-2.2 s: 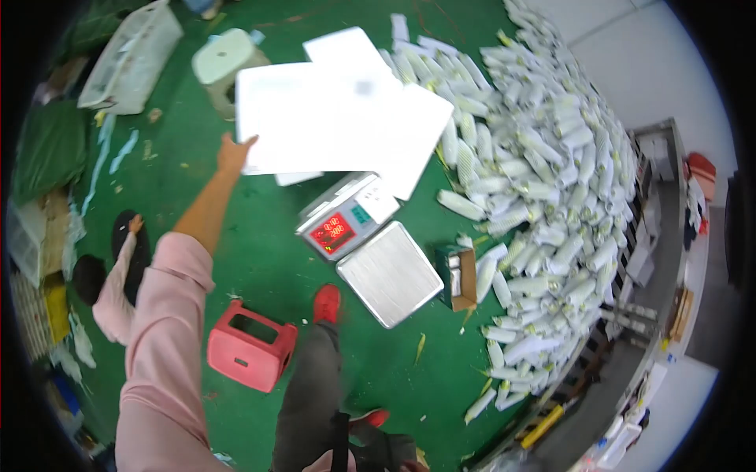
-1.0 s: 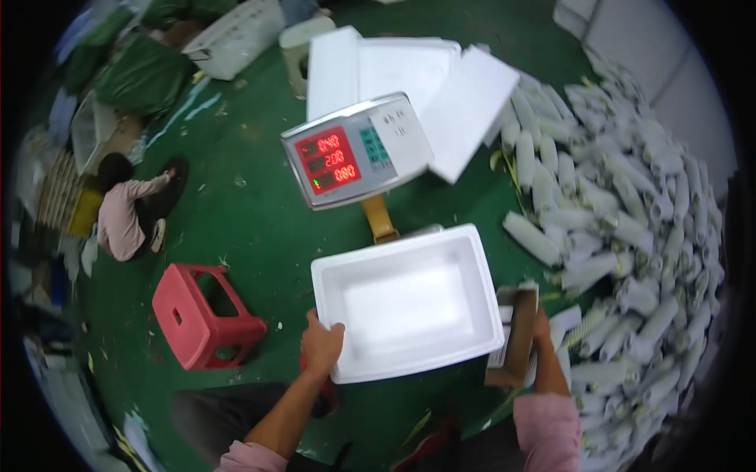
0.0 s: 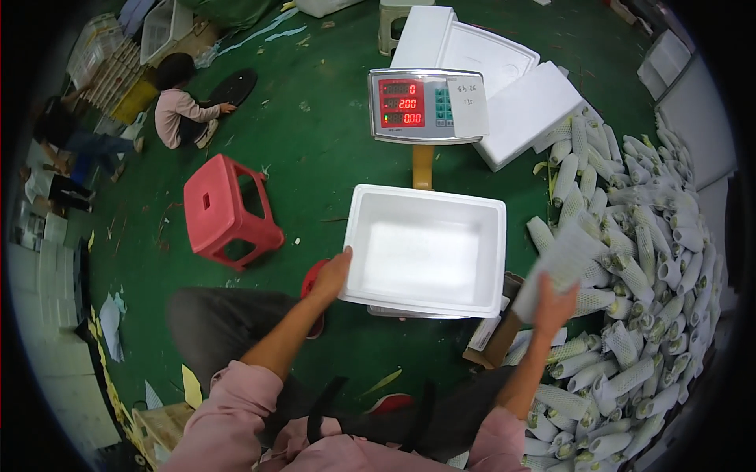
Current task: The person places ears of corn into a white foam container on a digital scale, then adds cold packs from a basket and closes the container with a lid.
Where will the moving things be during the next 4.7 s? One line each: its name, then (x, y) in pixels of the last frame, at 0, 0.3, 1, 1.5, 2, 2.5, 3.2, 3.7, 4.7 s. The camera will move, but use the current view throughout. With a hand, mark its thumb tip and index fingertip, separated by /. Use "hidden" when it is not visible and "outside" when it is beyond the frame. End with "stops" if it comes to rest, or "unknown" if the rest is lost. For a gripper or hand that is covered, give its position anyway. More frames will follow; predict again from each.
ear of corn in foam net: (558, 269) (411, 267) (412, 282) (404, 283) stops
ear of corn in foam net: hidden hidden hidden (425, 244) (418, 256) (413, 255) (418, 253) (405, 256) (408, 253)
ear of corn in foam net: hidden hidden hidden hidden hidden hidden hidden (459, 231) (408, 227)
empty white foam net sleeve: (549, 340) (549, 340) (541, 342) (545, 330) (545, 330) (547, 308) (548, 327) stops
left hand: (348, 251)/(343, 258) (359, 250)/(349, 238) (417, 284)/(410, 278) (411, 295)/(405, 295) (411, 266)/(413, 250) (404, 263)/(401, 254) (402, 254)/(402, 244) (409, 270)/(400, 252) (439, 275)/(442, 263)
right hand: (541, 276)/(558, 268) (427, 275)/(426, 261) (521, 348)/(540, 348) (420, 258)/(409, 229) (555, 299)/(565, 296) (526, 316)/(524, 323) (523, 383)/(536, 377) (469, 259)/(468, 213) (584, 306)/(577, 314)

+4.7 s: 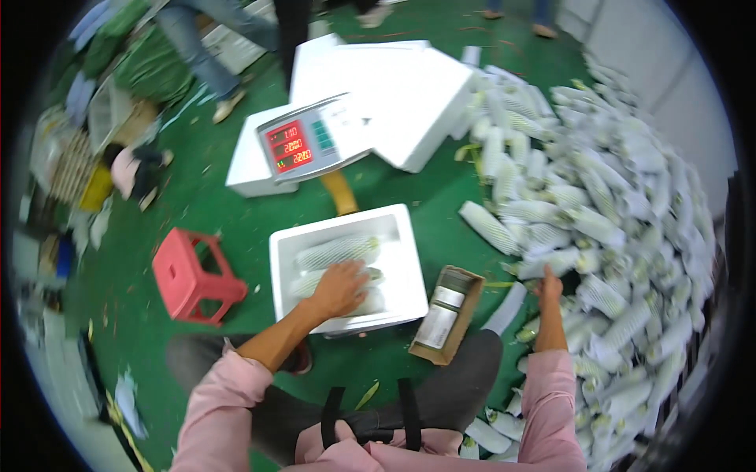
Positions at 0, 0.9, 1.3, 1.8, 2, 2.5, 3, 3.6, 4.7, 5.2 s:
ear of corn in foam net: (553, 263) (365, 261) (350, 305) (338, 306) (341, 307) (342, 312) (337, 308) stops
large ear of corn in foam net: hidden hidden hidden (550, 313) (556, 309) (527, 293) (326, 270) (319, 255) (313, 268) (313, 268)
left hand: (364, 293)/(363, 281) (377, 380)/(378, 370) (344, 317)/(338, 303) (333, 315)/(326, 304) (335, 315)/(325, 305) (344, 317)/(336, 306) (350, 309)/(343, 304) (362, 320)/(358, 311) stops
right hand: (546, 265)/(543, 275) (377, 286)/(373, 249) (353, 300)/(350, 287) (527, 318)/(537, 329) (533, 309)/(548, 328) (530, 317)/(526, 315) (367, 283)/(358, 266) (359, 271)/(353, 256) (405, 258)/(407, 238) (428, 260)/(432, 247)

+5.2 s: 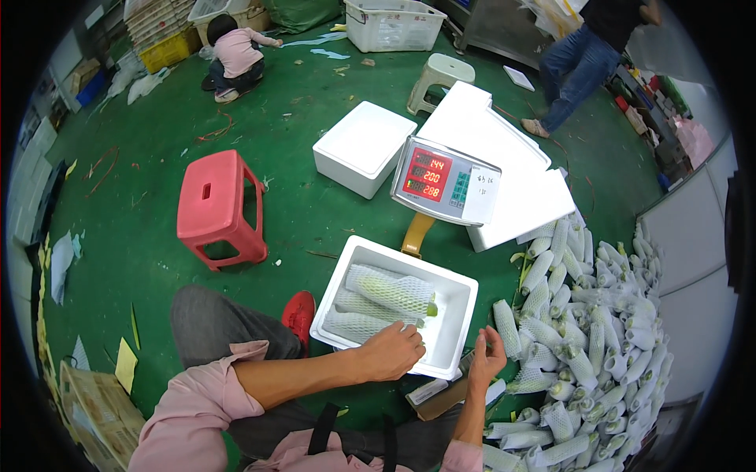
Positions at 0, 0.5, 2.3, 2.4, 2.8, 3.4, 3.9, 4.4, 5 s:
ear of corn in foam net: (373, 306) (373, 306) (373, 306) (373, 306) (373, 306) (375, 303) (357, 280) (376, 279) (411, 389)
large ear of corn in foam net: (391, 290) (391, 290) (402, 281) (408, 280) (523, 384) (479, 422) (434, 300) (378, 305) (395, 304)
left hand: (410, 361)/(411, 352) (409, 363)/(409, 354) (377, 341)/(375, 321) (374, 340)/(372, 321) (393, 295)/(393, 277) (399, 323)/(405, 315) (362, 275)/(365, 257) (372, 266)/(377, 252) (401, 348)/(407, 328)
right hand: (479, 338)/(486, 329) (456, 372)/(460, 369) (416, 307)/(426, 279) (422, 309)/(435, 282) (520, 398)/(509, 379) (476, 432)/(469, 421) (435, 335)/(448, 312) (395, 323)/(399, 303) (427, 409)/(415, 368)

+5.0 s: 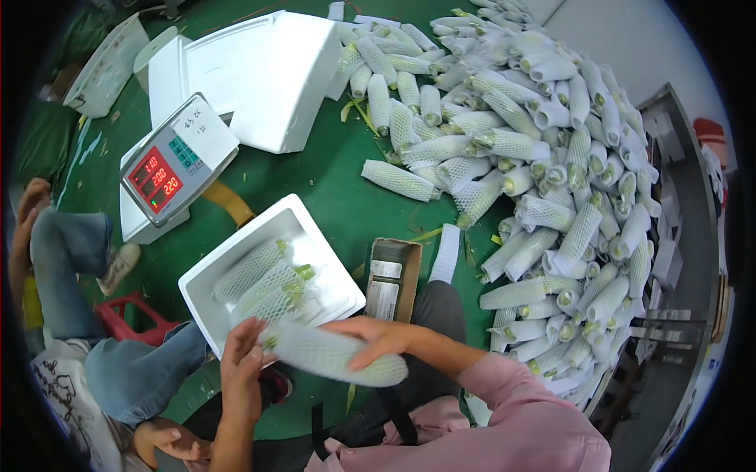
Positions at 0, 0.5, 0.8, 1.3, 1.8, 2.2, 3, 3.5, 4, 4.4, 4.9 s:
ear of corn in foam net: (334, 354) (464, 287) (464, 287) (464, 287) (464, 287) (464, 287) hidden hidden hidden hidden hidden
left hand: (260, 353)/(256, 324) (263, 395)/(263, 383) (185, 408)/(185, 396) (302, 454)/(282, 452) (395, 459)/(389, 453) outside outside outside outside outside unknown
right hand: (355, 368)/(318, 333) (473, 284)/(490, 279) (542, 283)/(540, 283) (442, 374)/(439, 353) (427, 442)/(430, 420) outside/(402, 460) outside outside outside outside unknown

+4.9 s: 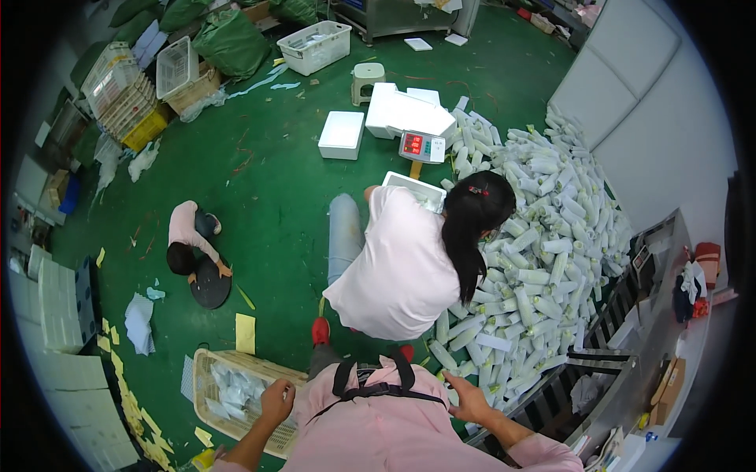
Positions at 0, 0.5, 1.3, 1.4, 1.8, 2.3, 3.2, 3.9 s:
left hand: (295, 390)/(290, 388) (301, 424)/(310, 405) unknown
right hand: (447, 407)/(447, 376) (425, 436)/(410, 406) (429, 443)/(417, 404) (424, 436)/(408, 401) (425, 391)/(423, 382) (431, 383)/(428, 376) (422, 442)/(409, 406) (424, 429)/(411, 402)

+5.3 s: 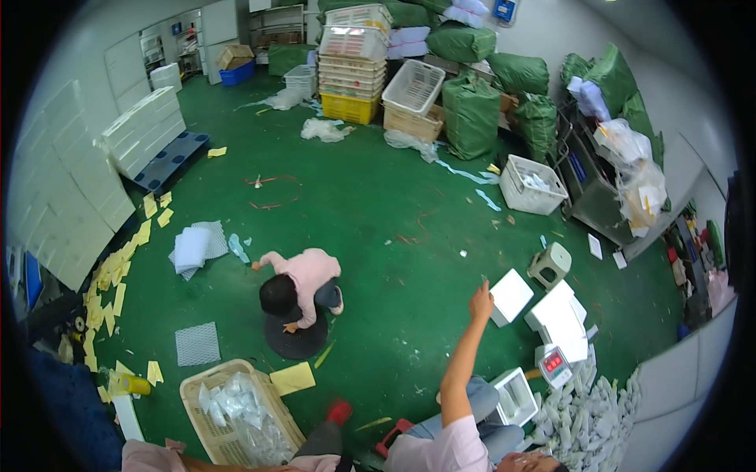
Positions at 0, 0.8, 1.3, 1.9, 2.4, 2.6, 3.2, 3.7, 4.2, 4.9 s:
white slotted plastic basket: (413, 87) (413, 87) (413, 87) (413, 87) (413, 87) (413, 87) (413, 87) (413, 87) (411, 90) (421, 47)
left hand: outside (346, 347)/(366, 324) (383, 213)/(390, 199) (337, 150)/(336, 158) (392, 149)/(391, 156) (386, 135)/(386, 141) (455, 132)/(453, 137) (463, 130)/(464, 135) (483, 144)/(482, 147) (424, 103)/(422, 108)
right hand: (483, 324)/(480, 312) (510, 346)/(512, 348) (469, 216)/(469, 219) (452, 177)/(451, 182) (451, 114)/(451, 116) (442, 99)/(443, 102) (412, 79)/(410, 81) (390, 90)/(388, 94) (411, 68)/(412, 72) (408, 41)/(410, 46)

